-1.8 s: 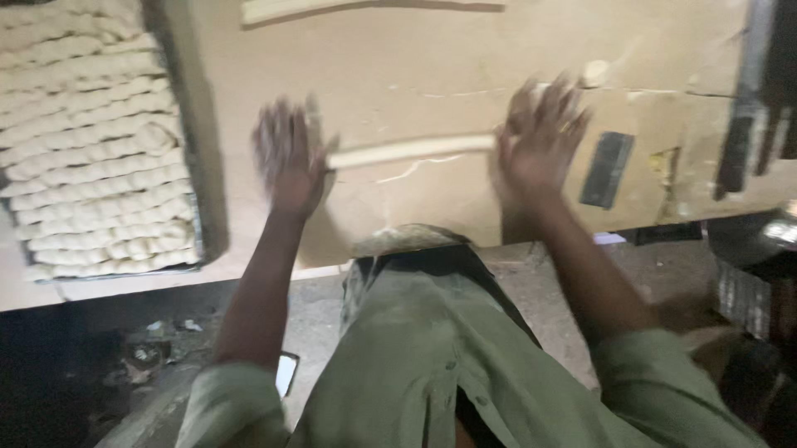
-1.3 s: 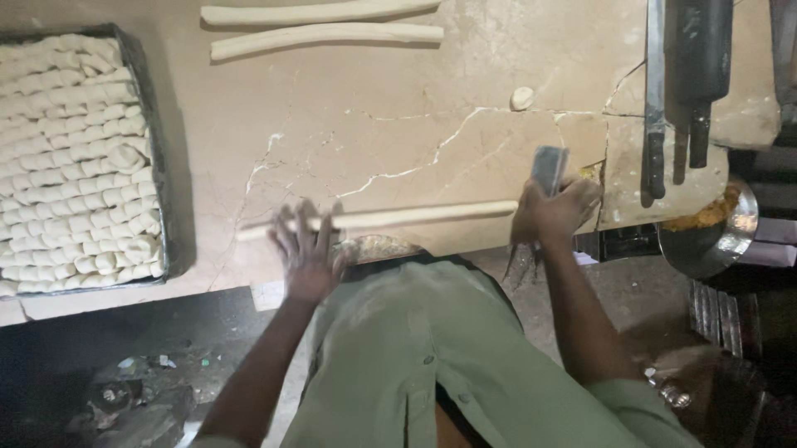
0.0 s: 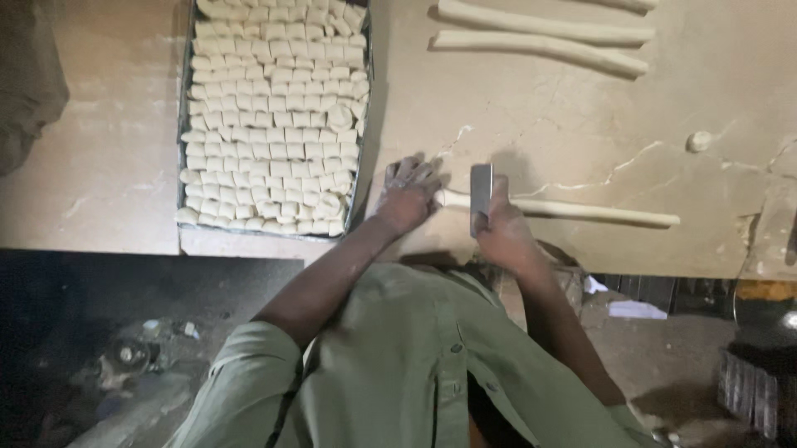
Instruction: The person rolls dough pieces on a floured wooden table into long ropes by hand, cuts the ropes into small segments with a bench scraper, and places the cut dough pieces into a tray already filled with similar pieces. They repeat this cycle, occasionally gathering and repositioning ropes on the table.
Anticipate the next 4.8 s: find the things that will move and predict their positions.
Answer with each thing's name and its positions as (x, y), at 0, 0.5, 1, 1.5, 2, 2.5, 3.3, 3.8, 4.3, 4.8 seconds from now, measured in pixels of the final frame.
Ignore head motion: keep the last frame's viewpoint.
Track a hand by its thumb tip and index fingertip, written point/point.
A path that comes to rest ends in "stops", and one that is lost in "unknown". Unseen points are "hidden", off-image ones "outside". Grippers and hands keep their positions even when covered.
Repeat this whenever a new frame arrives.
metal bench scraper: (481, 197) (509, 199) (539, 202) (576, 210) (613, 215) (640, 218) (691, 225) (700, 209) stops
dough rope: (536, 208) (543, 208) (536, 206) (533, 208) (525, 207) (524, 206) (528, 205) (531, 206) (527, 203) (350, 85)
left hand: (442, 211)/(449, 177) (471, 211)/(477, 182) (497, 217)/(501, 193) (528, 221)/(533, 194) (561, 223)/(561, 198) (594, 226)/(594, 205) (648, 234)/(649, 209) (507, 193)/(494, 160) (465, 209)/(463, 178) (339, 120)/(334, 82)
right hand: (471, 213)/(492, 175) (500, 220)/(526, 181) (528, 221)/(557, 186) (561, 226)/(584, 193) (596, 230)/(606, 204) (618, 236)/(642, 209) (672, 235)/(690, 225) (627, 236)/(638, 212) (492, 211)/(496, 183) (385, 103)/(380, 72)

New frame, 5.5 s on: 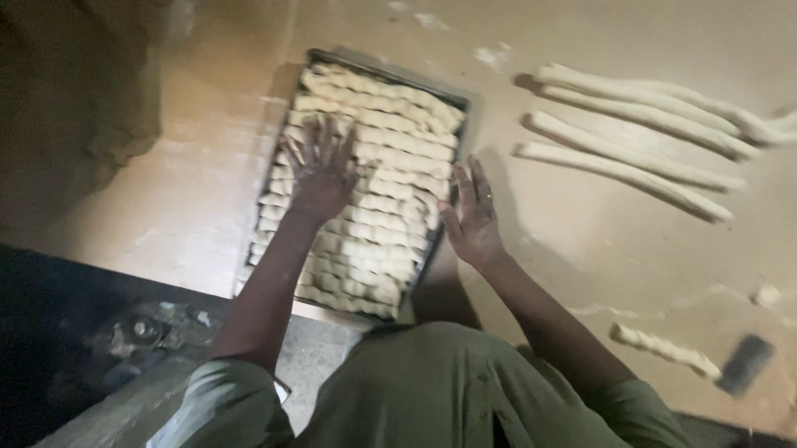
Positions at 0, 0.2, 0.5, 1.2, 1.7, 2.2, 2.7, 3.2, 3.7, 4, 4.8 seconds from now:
dough rope: (626, 172) (626, 172) (626, 172) (626, 172) (617, 176) (600, 252) (571, 281) (564, 260) (563, 325) (580, 261) (573, 261)
dough rope: (635, 156) (635, 156) (635, 156) (635, 156) (631, 162) (611, 212) (624, 214) stops
short segmented dough strip: (666, 350) (666, 350) (678, 358) (526, 289) hidden hidden hidden hidden hidden hidden hidden
left hand: (365, 172)/(356, 125) (448, 217)/(447, 174) (605, 368)/(629, 336) (507, 298)/(515, 267) (358, 191)/(354, 146) (562, 249)/(581, 207) (638, 336)/(659, 295) (610, 268)/(625, 232) (558, 381)/(579, 346) (568, 244)/(595, 207) (510, 211)/(508, 170)
right hand: (441, 207)/(457, 169) (485, 275)/(488, 260) (630, 354)/(643, 339) (543, 290)/(528, 277) (535, 125)/(542, 105) (607, 324)/(639, 299) (711, 357)/(748, 337) (676, 239)/(722, 214) (603, 364)/(631, 342) (649, 235)/(696, 217) (698, 259)/(737, 236)

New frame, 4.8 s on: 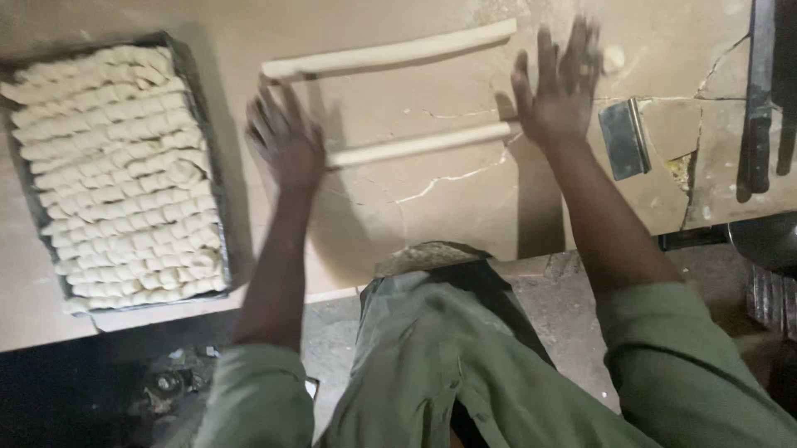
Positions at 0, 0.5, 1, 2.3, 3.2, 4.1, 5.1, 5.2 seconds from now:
metal bench scraper: (624, 139) (624, 139) (608, 136) (344, 210) (403, 199) (488, 185) (556, 183) (551, 183)
dough rope: (421, 144) (440, 213) (445, 195) (427, 199) (441, 193) (438, 193) (418, 195) (413, 196)
left hand: (317, 124)/(280, 82) (360, 262)/(331, 230) (373, 216)/(371, 185) (323, 226)/(319, 195) (382, 222)/(382, 187) (445, 209)/(443, 178) (519, 198)/(514, 171) (528, 195)/(525, 169)
right hand: (517, 78)/(547, 32) (541, 241)/(550, 199) (601, 136)/(652, 133) (357, 220)/(366, 186) (420, 207)/(432, 166) (487, 204)/(494, 161) (547, 196)/(563, 172) (553, 197)/(573, 169)

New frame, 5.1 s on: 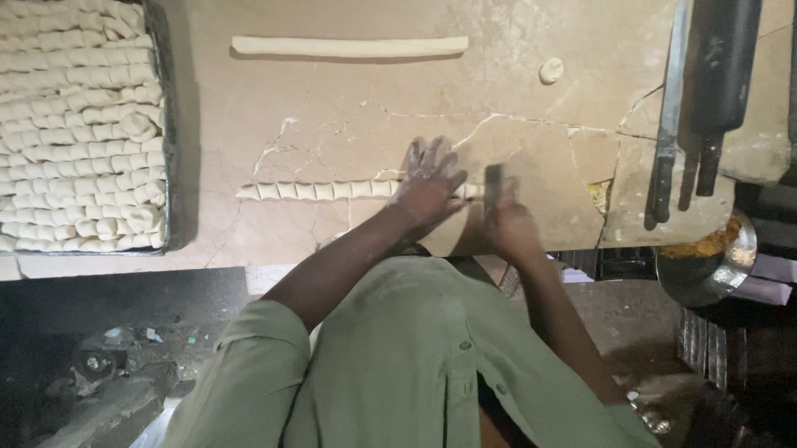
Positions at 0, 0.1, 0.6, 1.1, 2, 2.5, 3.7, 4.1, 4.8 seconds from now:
metal bench scraper: (493, 193) (490, 193) (549, 189) stops
dough rope: (371, 189) (367, 189) (375, 190) (381, 189) (182, 131) (107, 112) hidden hidden hidden
dough rope: (350, 49) (350, 49) (350, 49) (350, 49) (350, 49) (350, 49) (350, 49) (350, 49) (361, 123)
short segmented dough strip: hidden hidden hidden hidden (423, 183) (423, 183) (315, 183) hidden hidden
left hand: (462, 203)/(461, 179) (470, 202)/(471, 178) (498, 209)/(500, 173) (373, 175)/(363, 146) (172, 152)/(165, 116) (100, 142)/(66, 101) (338, 196)/(335, 162) (102, 159)/(68, 117) (282, 80)/(255, 26)
right hand: (486, 204)/(502, 185) (491, 206)/(512, 184) (544, 199)/(563, 190) (474, 215)/(475, 186) (213, 145)/(205, 118) (153, 154)/(144, 109) (355, 188)/(345, 171) (126, 129)/(106, 106) (377, 208)/(373, 173)

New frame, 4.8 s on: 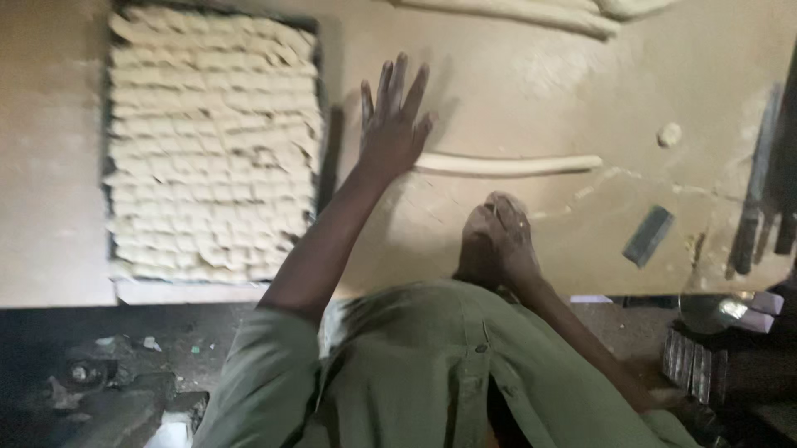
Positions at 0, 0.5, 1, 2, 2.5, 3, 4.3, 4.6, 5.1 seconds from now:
metal bench scraper: (648, 235) (648, 235) (648, 235) (648, 235) (648, 235) (648, 235) (657, 212) (530, 236) (394, 220)
dough rope: (496, 165) (479, 247) (479, 180) (486, 239) (479, 173) (477, 252) (492, 223) (474, 225) (490, 229)
left hand: (433, 120)/(424, 67) (459, 293)/(448, 255) (485, 155)/(481, 115) (440, 261)/(448, 226) (398, 134)/(384, 91) (441, 285)/(430, 248) (432, 230)/(439, 211) (358, 227)/(355, 213) (369, 228)/(368, 208)
right hand: (483, 242)/(485, 209) (529, 286)/(535, 256) (549, 143)/(561, 114) (516, 261)/(530, 231) (583, 139)/(603, 114) (543, 284)/(560, 252) (645, 206)/(695, 208) (516, 252)/(543, 214) (394, 242)/(407, 199)

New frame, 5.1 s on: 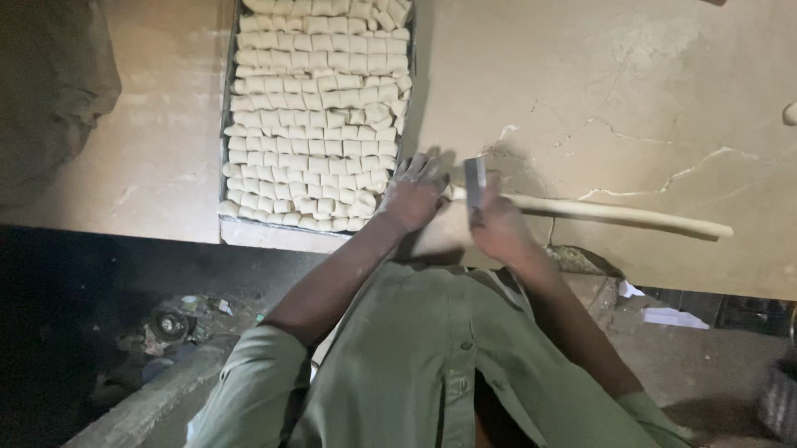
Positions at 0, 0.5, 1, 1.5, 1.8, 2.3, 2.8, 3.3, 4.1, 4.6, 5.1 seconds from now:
metal bench scraper: (474, 188) (508, 195) (542, 201) (579, 207) (611, 211) (657, 219) (677, 227) (714, 235) (746, 232) (746, 232) hidden
dough rope: (573, 209) (576, 208) (576, 209) (569, 209) (566, 209) (560, 208) (560, 206) (556, 205) (560, 203) (569, 209) (392, 152)
left hand: (445, 200)/(446, 180) (474, 208)/(482, 178) (507, 213)/(514, 186) (540, 220)/(544, 193) (560, 221)/(563, 194) (596, 226)/(599, 199) (637, 232)/(634, 208) (661, 238)/(664, 213) (609, 193)/(604, 154) (481, 212)/(481, 178) (371, 176)/(367, 144)
right hand: (469, 215)/(486, 172) (506, 219)/(525, 180) (538, 223)/(561, 187) (570, 227)/(597, 189) (593, 230)/(619, 194) (636, 229)/(657, 201) (655, 238)/(679, 217) (689, 248)/(714, 224) (671, 236)/(676, 211) (520, 226)/(524, 192) (414, 160)/(412, 132)

